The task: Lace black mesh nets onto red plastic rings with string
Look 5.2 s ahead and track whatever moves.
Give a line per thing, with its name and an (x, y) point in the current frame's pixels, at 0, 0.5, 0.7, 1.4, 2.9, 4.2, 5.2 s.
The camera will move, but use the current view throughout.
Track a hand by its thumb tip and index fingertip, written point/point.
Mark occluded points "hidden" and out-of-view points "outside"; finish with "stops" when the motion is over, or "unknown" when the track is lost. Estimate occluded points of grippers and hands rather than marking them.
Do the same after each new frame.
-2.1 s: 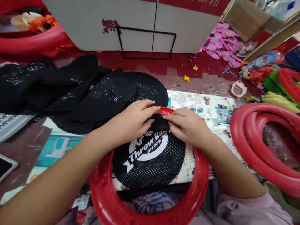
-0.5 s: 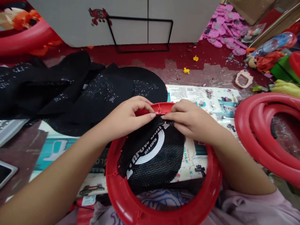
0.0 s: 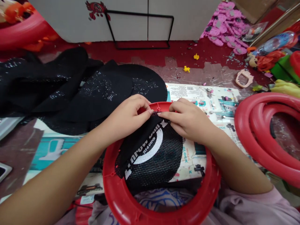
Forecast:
red plastic ring: (161, 170) (161, 171) (161, 171) (158, 164) (155, 169) (157, 168) (157, 169)
black mesh net with Throw Ball logo: (150, 152) (150, 152) (149, 152) (143, 152) (143, 154) (148, 149) (149, 148)
left hand: (152, 110)/(148, 117) (152, 111)/(149, 116) (150, 111)/(149, 117) (138, 109)/(137, 112) (144, 111)/(146, 115) (151, 113)/(159, 111) (152, 115)/(159, 109)
right hand: (169, 118)/(159, 115) (168, 117)/(159, 114) (169, 118)/(160, 115) (167, 125)/(168, 123) (169, 124)/(152, 116) (175, 113)/(164, 110) (172, 113)/(166, 110)

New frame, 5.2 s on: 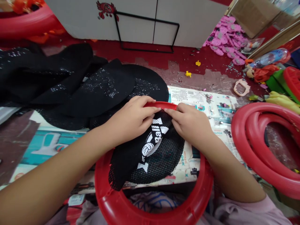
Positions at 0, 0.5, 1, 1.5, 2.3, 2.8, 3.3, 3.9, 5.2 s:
red plastic ring: (154, 170) (154, 169) (156, 170) (155, 172) (155, 173) (155, 173) (156, 171) (155, 172) (161, 162)
black mesh net with Throw Ball logo: (147, 149) (146, 150) (146, 154) (143, 160) (144, 160) (144, 160) (146, 158) (145, 159) (147, 156)
left hand: (152, 115)/(160, 110) (146, 114)/(153, 110) (152, 110)/(155, 107) (152, 114)/(149, 118) (152, 112)/(149, 116) (149, 113)/(147, 117) (153, 116)/(160, 111) (154, 118)/(164, 112) (152, 107)/(152, 103)
right hand: (172, 115)/(167, 111) (172, 125)/(162, 121) (172, 118)/(163, 116) (170, 118)/(160, 116) (167, 119)/(158, 116) (166, 119)/(158, 117) (173, 116)/(163, 114) (173, 113)/(169, 111) (166, 124)/(168, 126)

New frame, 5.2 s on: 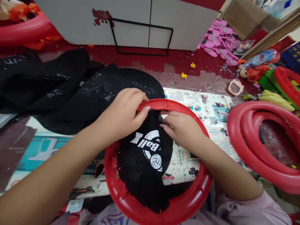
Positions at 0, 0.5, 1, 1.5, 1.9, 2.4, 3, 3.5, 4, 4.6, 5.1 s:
red plastic ring: (158, 162) (163, 169) (164, 165) (160, 165) (160, 167) (160, 169) (160, 174) stops
black mesh net with Throw Ball logo: (145, 157) (152, 166) (152, 163) (151, 163) (151, 162) (150, 163) (150, 169) (153, 170) stops
left hand: (148, 109)/(149, 106) (154, 120)/(155, 122) (150, 114)/(151, 119) (154, 118)/(153, 120) (151, 116)/(150, 121) (150, 113)/(149, 119) (147, 120)/(146, 123) (158, 119)/(160, 121) (157, 119)/(156, 124) (157, 121)/(157, 124) (158, 121)/(159, 122)
right hand: (163, 125)/(166, 127) (181, 129)/(165, 135) (166, 126)/(167, 128) (168, 117)/(160, 114) (168, 117)/(159, 116) (168, 117)/(157, 116) (170, 129)/(162, 130) (176, 123)/(166, 125) (175, 122)/(166, 124) (175, 128)/(168, 131) (175, 121)/(166, 123)

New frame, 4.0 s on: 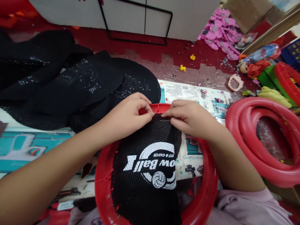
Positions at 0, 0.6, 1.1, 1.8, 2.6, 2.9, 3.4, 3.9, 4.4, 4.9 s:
red plastic ring: (157, 175) (156, 173) (156, 174) (157, 175) (149, 170) (150, 174) (151, 174) (151, 172) (151, 173) (147, 177)
left hand: (152, 114)/(151, 119) (152, 115)/(153, 120) (153, 115)/(155, 117) (149, 112)/(150, 116) (133, 110)/(131, 115) (147, 111)/(148, 113) (146, 110)/(147, 113) (145, 105)/(143, 110) stops
right hand: (172, 117)/(163, 119) (172, 123)/(165, 127) (172, 116)/(162, 118) (168, 114)/(162, 115) (170, 129)/(163, 131) (163, 128)/(158, 124) (166, 122)/(160, 115) (168, 117)/(154, 112) (167, 116)/(154, 109) (164, 126)/(154, 128)

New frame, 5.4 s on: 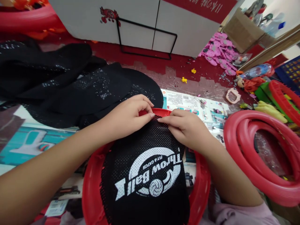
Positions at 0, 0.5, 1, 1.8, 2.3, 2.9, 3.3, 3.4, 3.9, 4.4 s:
red plastic ring: (146, 183) (146, 184) (145, 186) (141, 185) (141, 183) (147, 175) (147, 179) (147, 180) (150, 179) (151, 182)
black mesh net with Throw Ball logo: (144, 176) (145, 175) (144, 178) (140, 177) (141, 176) (150, 173) (150, 177) (150, 178) (153, 175) (154, 175)
left hand: (153, 115)/(151, 120) (150, 115)/(149, 119) (147, 117)/(146, 120) (155, 115)/(152, 120) (153, 115)/(150, 120) (147, 117)/(149, 114) (153, 117)/(156, 118) (154, 117)/(156, 119) (156, 120)/(153, 123) (154, 114)/(150, 120)
right hand: (169, 123)/(157, 121) (166, 124)/(156, 122) (167, 130)/(156, 129) (167, 124)/(160, 125) (166, 123)/(160, 123) (166, 132)/(165, 132) (165, 134)/(166, 139) (166, 134)/(166, 138) (174, 128)/(166, 129) (171, 125)/(160, 123)

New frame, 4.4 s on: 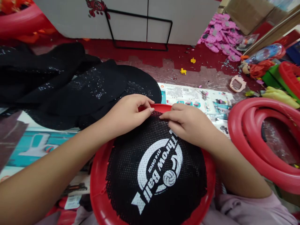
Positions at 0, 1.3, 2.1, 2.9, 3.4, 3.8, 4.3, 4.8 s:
red plastic ring: (153, 176) (153, 173) (151, 175) (147, 179) (149, 183) (149, 181) (150, 179) (150, 178)
black mesh net with Throw Ball logo: (156, 170) (155, 166) (155, 169) (152, 172) (154, 178) (153, 176) (154, 173) (154, 173)
left hand: (152, 109)/(149, 116) (156, 117)/(163, 113) (148, 115)/(147, 118) (154, 115)/(156, 108) (156, 117)/(157, 115) (155, 115)/(150, 120) (153, 112)/(147, 117) (152, 112)/(148, 117)
right hand: (170, 119)/(159, 119) (170, 110)/(170, 115) (166, 122)/(177, 126) (172, 118)/(173, 125) (166, 120)/(160, 122) (169, 125)/(163, 126) (167, 121)/(160, 122) (167, 119)/(160, 120)

